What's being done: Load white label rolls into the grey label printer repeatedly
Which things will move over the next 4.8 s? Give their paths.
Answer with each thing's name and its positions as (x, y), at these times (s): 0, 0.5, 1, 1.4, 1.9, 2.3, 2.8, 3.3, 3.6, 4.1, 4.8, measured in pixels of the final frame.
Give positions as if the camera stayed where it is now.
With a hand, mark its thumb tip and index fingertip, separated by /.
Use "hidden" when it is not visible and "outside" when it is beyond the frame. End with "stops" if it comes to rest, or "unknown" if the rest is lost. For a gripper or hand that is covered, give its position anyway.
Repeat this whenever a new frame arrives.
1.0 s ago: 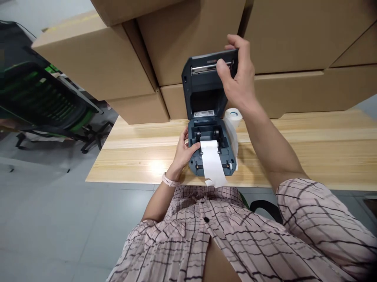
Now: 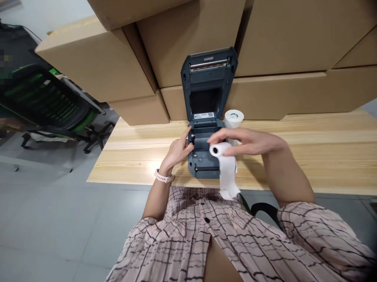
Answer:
grey label printer with hinged lid: (207, 121) (209, 120) (209, 120) (209, 121) (206, 116) (208, 119) (208, 119) (207, 119) (207, 120) (208, 118) (210, 144)
small narrow white label roll: (220, 150) (255, 139) (251, 141) stops
large wide white label roll: (233, 120) (233, 120) (233, 120) (254, 116) (208, 137) stops
left hand: (191, 144)/(191, 126) (191, 145)/(190, 126) (191, 145)/(188, 124) (191, 145)/(190, 125) (191, 145)/(189, 125) (191, 145)/(188, 125) (193, 143)/(188, 129) (193, 141)/(188, 131) (198, 151)/(193, 134) (215, 195)/(224, 182) (200, 154)/(184, 133)
right hand: (222, 155)/(208, 146) (254, 142)/(253, 127) (239, 130)/(233, 114) (247, 114)/(240, 105) (203, 148)/(200, 135) (200, 149)/(197, 139) (207, 174)/(200, 163) (206, 179)/(198, 167) (224, 173)/(211, 162) (252, 49)/(225, 50) (224, 153)/(223, 134)

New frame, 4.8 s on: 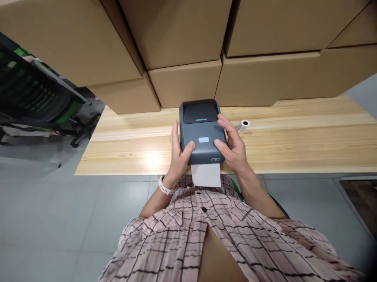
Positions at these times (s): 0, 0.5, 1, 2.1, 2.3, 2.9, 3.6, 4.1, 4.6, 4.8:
grey label printer with hinged lid: (202, 132) (203, 131) (202, 131) (201, 132) (203, 133) (204, 133) (201, 108) (201, 102) (201, 104) (202, 108)
large wide white label roll: (206, 175) (206, 175) (208, 178) (206, 174) (206, 174) (206, 174) (206, 174) (206, 174) (199, 127) (234, 104)
left hand: (192, 141)/(175, 120) (191, 147)/(175, 126) (206, 176)/(196, 187) (197, 166)/(178, 140) (196, 164)/(178, 140) (196, 163)/(178, 140) (185, 120)/(177, 106) (190, 131)/(182, 110) (187, 133)/(182, 109) (187, 134)/(183, 110)
right hand: (216, 139)/(214, 119) (216, 141)/(224, 116) (216, 140)/(219, 117) (202, 152)/(202, 143) (212, 151)/(208, 136) (221, 158)/(225, 131) (226, 38)/(222, 16) (196, 109)/(191, 101) (199, 136)/(186, 113) (234, 120)/(223, 79)

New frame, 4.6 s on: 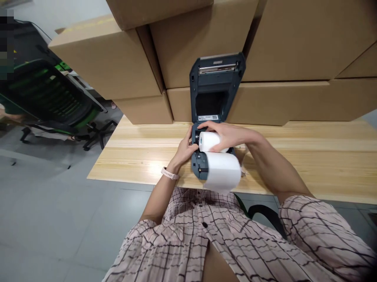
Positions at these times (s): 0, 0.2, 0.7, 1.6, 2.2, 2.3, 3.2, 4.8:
small narrow white label roll: (256, 144) (256, 144) (256, 144) (228, 147) (210, 149) (210, 149) (211, 149) (213, 151)
large wide white label roll: (212, 142) (251, 126) (236, 125) stops
left hand: (198, 146)/(195, 123) (198, 147)/(195, 124) (199, 146)/(194, 124) (200, 146)/(196, 123) (201, 145)/(195, 123) (201, 146)/(195, 123) (204, 143)/(194, 123) (190, 142)/(185, 131)
right hand: (211, 150)/(199, 128) (249, 139)/(238, 100) (230, 130)/(230, 113) unknown

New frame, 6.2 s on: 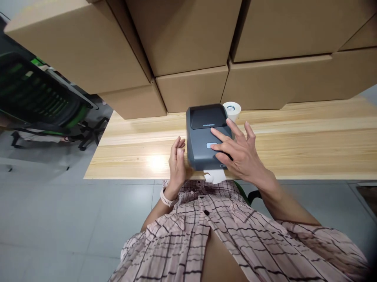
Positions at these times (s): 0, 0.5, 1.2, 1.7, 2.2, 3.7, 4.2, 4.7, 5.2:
grey label printer with hinged lid: (209, 137) (213, 130) (207, 109) stops
small narrow white label roll: (215, 176) (215, 176) (215, 176) (207, 139) (253, 133) (260, 129) stops
large wide white label roll: (232, 111) (232, 111) (232, 111) (232, 111) (232, 111) (221, 118) (207, 132) (204, 129) (214, 182)
left hand: (179, 147)/(179, 136) (187, 147)/(184, 129) (200, 134)/(189, 115) (199, 135)/(190, 115) (195, 136)/(188, 115) (194, 137)/(186, 115) (192, 137)/(181, 114) (193, 136)/(184, 114) (194, 136)/(187, 114)
right hand: (215, 153)/(209, 149) (245, 151)/(246, 115) (210, 76)/(237, 15) (202, 133)/(200, 137) (251, 142)/(239, 125) (219, 129)/(213, 116) (205, 143)/(203, 131) (203, 148)/(194, 136) (207, 168)/(197, 155)

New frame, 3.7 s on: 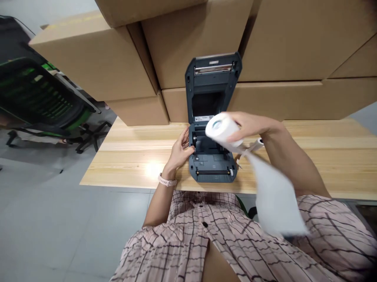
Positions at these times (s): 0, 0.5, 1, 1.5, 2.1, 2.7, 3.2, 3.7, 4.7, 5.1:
grey label printer with hinged lid: (210, 120) (209, 121) (209, 122) (209, 121) (211, 120) (214, 135) (212, 152) (210, 145) (210, 150) (211, 148)
large wide white label roll: (224, 132) (209, 143) (207, 141) (215, 195) stops
left hand: (196, 147)/(189, 125) (194, 147)/(184, 124) (195, 146)/(188, 124) (196, 146)/(190, 125) (223, 192)/(232, 173) (224, 213)/(238, 202) (234, 159)/(234, 122) (248, 172)/(249, 148) (190, 166)/(189, 153) (191, 168)/(189, 154)
right hand: (221, 142)/(215, 128) (206, 154)/(204, 141) (205, 159)/(196, 146) (208, 179)/(199, 165) (249, 136)/(236, 133) (270, 95)/(225, 95) (224, 157)/(212, 140) (199, 158)/(195, 133) (215, 161)/(209, 163) (217, 163)/(210, 159)

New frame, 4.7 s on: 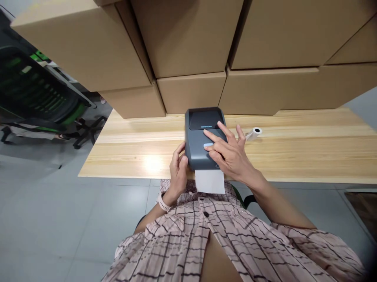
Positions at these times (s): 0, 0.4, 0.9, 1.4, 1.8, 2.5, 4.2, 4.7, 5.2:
grey label printer with hinged lid: (206, 139) (206, 138) (207, 140) (207, 138) (209, 128) (206, 113) hidden (206, 112) (205, 112)
small narrow white label roll: (256, 132) (256, 132) (256, 132) (256, 132) (256, 132) (256, 132) (256, 132) (262, 134) (208, 144)
left hand: (186, 154)/(185, 143) (186, 157)/(185, 144) (188, 160)/(184, 144) (187, 162)/(184, 144) (182, 126)/(182, 111) (194, 139)/(187, 116) unknown
right hand: (210, 149)/(204, 152) (212, 150)/(205, 148) (225, 159)/(223, 141) (233, 161)/(230, 141) (230, 130)/(241, 90) (213, 92)/(216, 73) (237, 120)/(233, 101) (259, 133)/(249, 131) (201, 148)/(198, 141)

